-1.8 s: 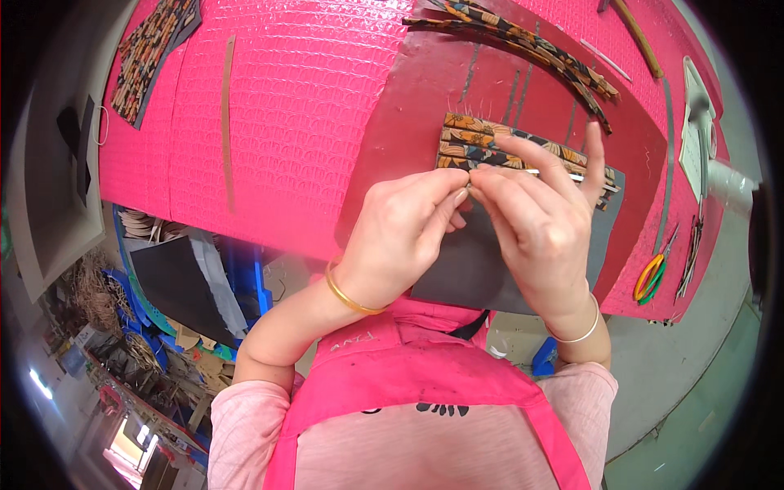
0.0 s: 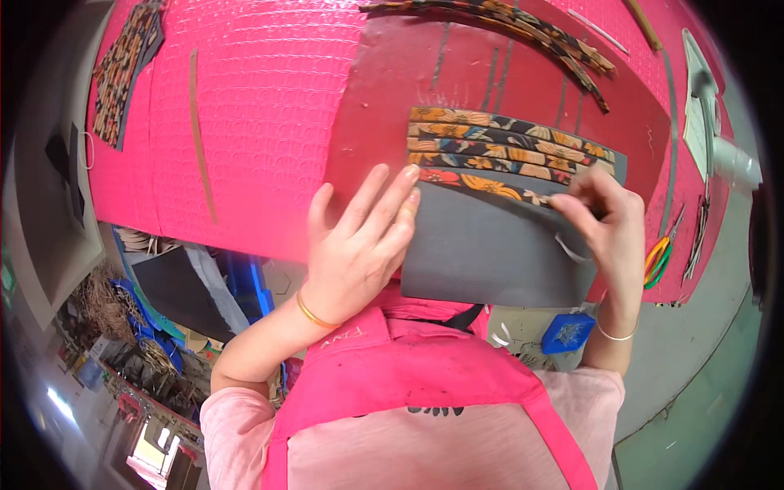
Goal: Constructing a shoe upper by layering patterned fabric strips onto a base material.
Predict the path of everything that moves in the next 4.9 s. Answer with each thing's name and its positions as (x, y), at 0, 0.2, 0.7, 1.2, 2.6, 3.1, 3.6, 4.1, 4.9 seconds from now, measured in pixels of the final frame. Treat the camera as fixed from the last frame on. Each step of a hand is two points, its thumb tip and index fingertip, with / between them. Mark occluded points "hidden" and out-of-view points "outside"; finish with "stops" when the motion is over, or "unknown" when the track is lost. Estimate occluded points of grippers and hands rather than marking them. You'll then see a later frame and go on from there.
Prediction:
floral fabric strip: hidden hidden hidden hidden (517, 179) (539, 245) (501, 205) (514, 203) (496, 193)
white tape backing: (568, 249) (577, 248) (586, 243) (643, 226) hidden hidden hidden hidden hidden
white tape backing: hidden hidden hidden hidden (569, 102) (572, 230) (571, 237) (583, 242) (625, 253)
left hand: (395, 231)/(406, 197) (396, 229)/(408, 190) (513, 247)/(543, 186) (536, 237)/(570, 192) (459, 171)/(466, 152) (448, 247)/(462, 234) (403, 246)/(409, 203) (397, 234)/(402, 219) (505, 248)/(537, 199)
right hand: (546, 195)/(564, 197) (564, 188)/(575, 191) (574, 189)/(585, 197) (630, 218)/(636, 229) (495, 170)/(495, 163) (667, 215)/(658, 200) (453, 188)/(461, 189) (457, 194)/(489, 189) (562, 202)/(578, 207)

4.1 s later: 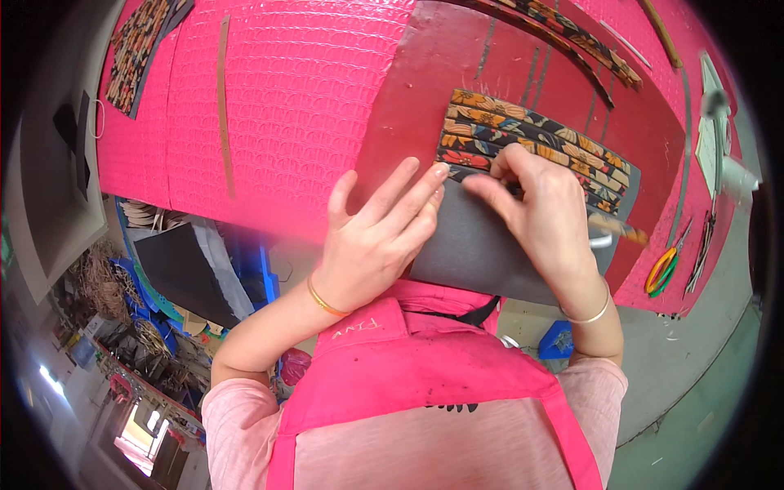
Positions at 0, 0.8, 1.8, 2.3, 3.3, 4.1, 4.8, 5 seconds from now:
floral fabric strip: (539, 198) (516, 189) (531, 184) stops
floral fabric strip: hidden hidden (510, 14) (525, 160) (515, 280) (527, 206) (500, 199) (490, 200)
white tape backing: (600, 241) (634, 257) hidden hidden hidden hidden hidden hidden
left hand: (419, 223)/(425, 209) (522, 245)/(557, 198) (566, 243)/(593, 216) (484, 155)/(494, 149) (460, 276)/(470, 270) (418, 239)/(438, 209) (455, 245)/(479, 197) (511, 253)/(547, 206)
right hand: (483, 187)/(513, 185) (577, 203)/(591, 210) (538, 86)/(537, 65) (512, 179)/(518, 158) (515, 269)/(511, 259) (469, 190)/(485, 193) (567, 216)/(578, 223) (581, 223)/(591, 235)

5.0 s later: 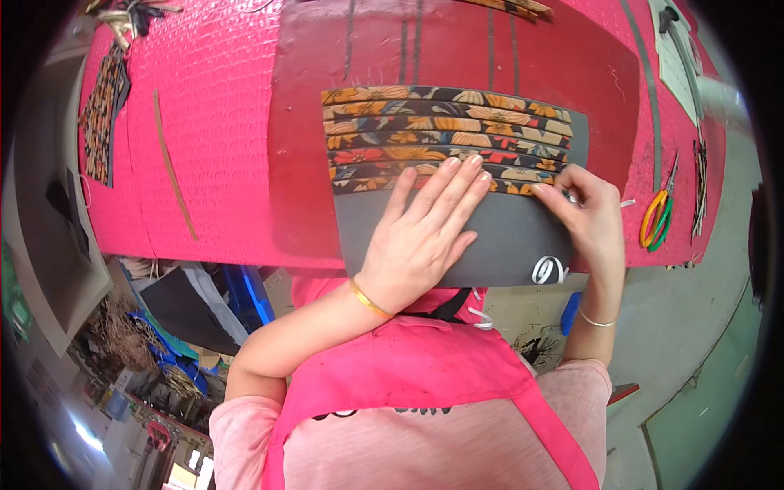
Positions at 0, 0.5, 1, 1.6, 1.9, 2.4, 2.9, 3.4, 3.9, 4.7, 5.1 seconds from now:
floral fabric strip: (441, 185) (437, 160) stops
floral fabric strip: hidden hidden hidden outside outside (476, 112) (467, 142) (471, 205) (465, 181) (447, 177) (443, 178)
left hand: (464, 235)/(486, 177) (507, 237)/(538, 185) (490, 218)/(518, 172) (388, 171)/(410, 138) (325, 35)/(359, 25) (355, 87)/(372, 85) (381, 150)/(396, 143) (378, 251)/(371, 212) (363, 236)/(363, 194) (400, 233)/(405, 181) (469, 234)/(496, 180)
right hand: (538, 186)/(557, 197) (626, 229)/(625, 237) (546, 306)/(548, 299) outside outside (393, 90)/(384, 79) (508, 118)/(498, 111) (443, 207)/(453, 214) (395, 172)/(405, 174) (513, 178)/(534, 184) (548, 187)/(563, 199)

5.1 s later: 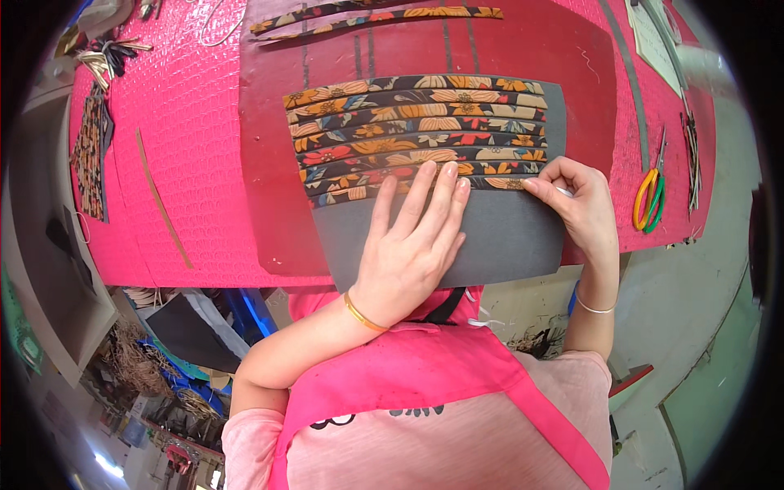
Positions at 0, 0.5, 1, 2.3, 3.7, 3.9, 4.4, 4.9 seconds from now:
floral fabric strip: (423, 185) (408, 176) stops
floral fabric strip: (380, 17) (380, 17) (380, 17) (454, 179) (464, 192) (439, 196) (426, 183) (422, 186)
white tape backing: hidden hidden hidden hidden hidden (504, 255) (509, 245) (546, 236)
left hand: (452, 239)/(471, 182) (495, 234)/(516, 178) (458, 223)/(475, 182) (356, 219)/(354, 206) (335, 251)/(341, 233) (331, 254)/(337, 238) (423, 248)/(419, 188) (480, 247)/(495, 184)
right hand: (528, 181)/(545, 192) (632, 204)/(634, 206) (364, 95)/(370, 71) (546, 112)/(536, 110) (379, 198)/(413, 187) (475, 201)/(501, 200) (475, 185)/(504, 185) (532, 182)/(545, 194)

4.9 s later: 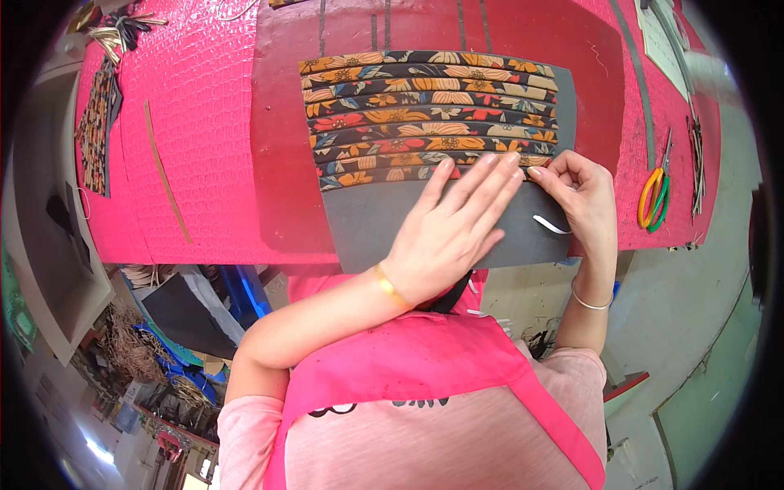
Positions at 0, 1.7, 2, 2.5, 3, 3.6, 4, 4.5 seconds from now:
floral fabric strip: hidden (437, 164) (428, 204) (419, 193) (433, 189) stops
white tape backing: hidden hidden (515, 204) (518, 224) (522, 231) (596, 216) (578, 201) hidden
left hand: (484, 233)/(500, 167) (382, 191)/(382, 176) (375, 232)/(383, 217) (348, 247)/(347, 212) (344, 240)/(347, 228) (380, 241)/(385, 191) (449, 231)/(467, 176) (497, 241)/(525, 186)
right hand: (537, 171)/(549, 183) (408, 178)/(407, 175) (592, 151)/(578, 143) (383, 192)/(390, 187) (387, 188)/(409, 183) (490, 182)/(512, 183) (541, 185)/(553, 195) (630, 207)/(631, 211)

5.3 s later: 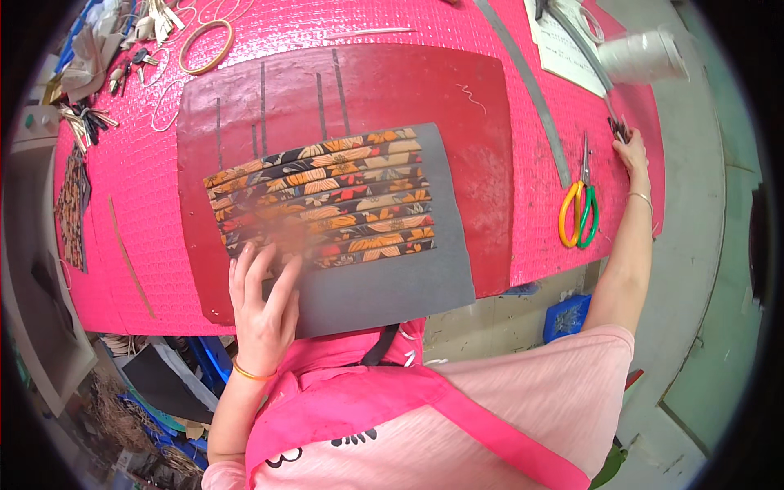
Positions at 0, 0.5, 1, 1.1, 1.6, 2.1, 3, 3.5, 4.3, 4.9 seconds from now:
bundle of floral strips: (620, 130) (387, 76) (370, 77) stops
floral fabric strip: hidden hidden (346, 78) (342, 82) (337, 245) (354, 241) (345, 268) stops
left hand: (285, 294)/(298, 260) (303, 291)/(317, 256) (292, 285)/(295, 253) (268, 275)/(273, 248) (260, 262)/(278, 261) (285, 286)/(288, 275) (293, 330)/(279, 298) (276, 320)/(279, 301) (361, 310)/(362, 263) (425, 295)/(439, 254)
right hand: (612, 145)/(628, 126) (367, 86)/(341, 64) (275, 109)/(267, 100) (272, 121)/(261, 112) (298, 267)/(273, 249) (309, 267)/(303, 265) (296, 280)/(309, 277) (328, 276)/(362, 269) (426, 251)/(444, 252) (477, 356)/(465, 348)

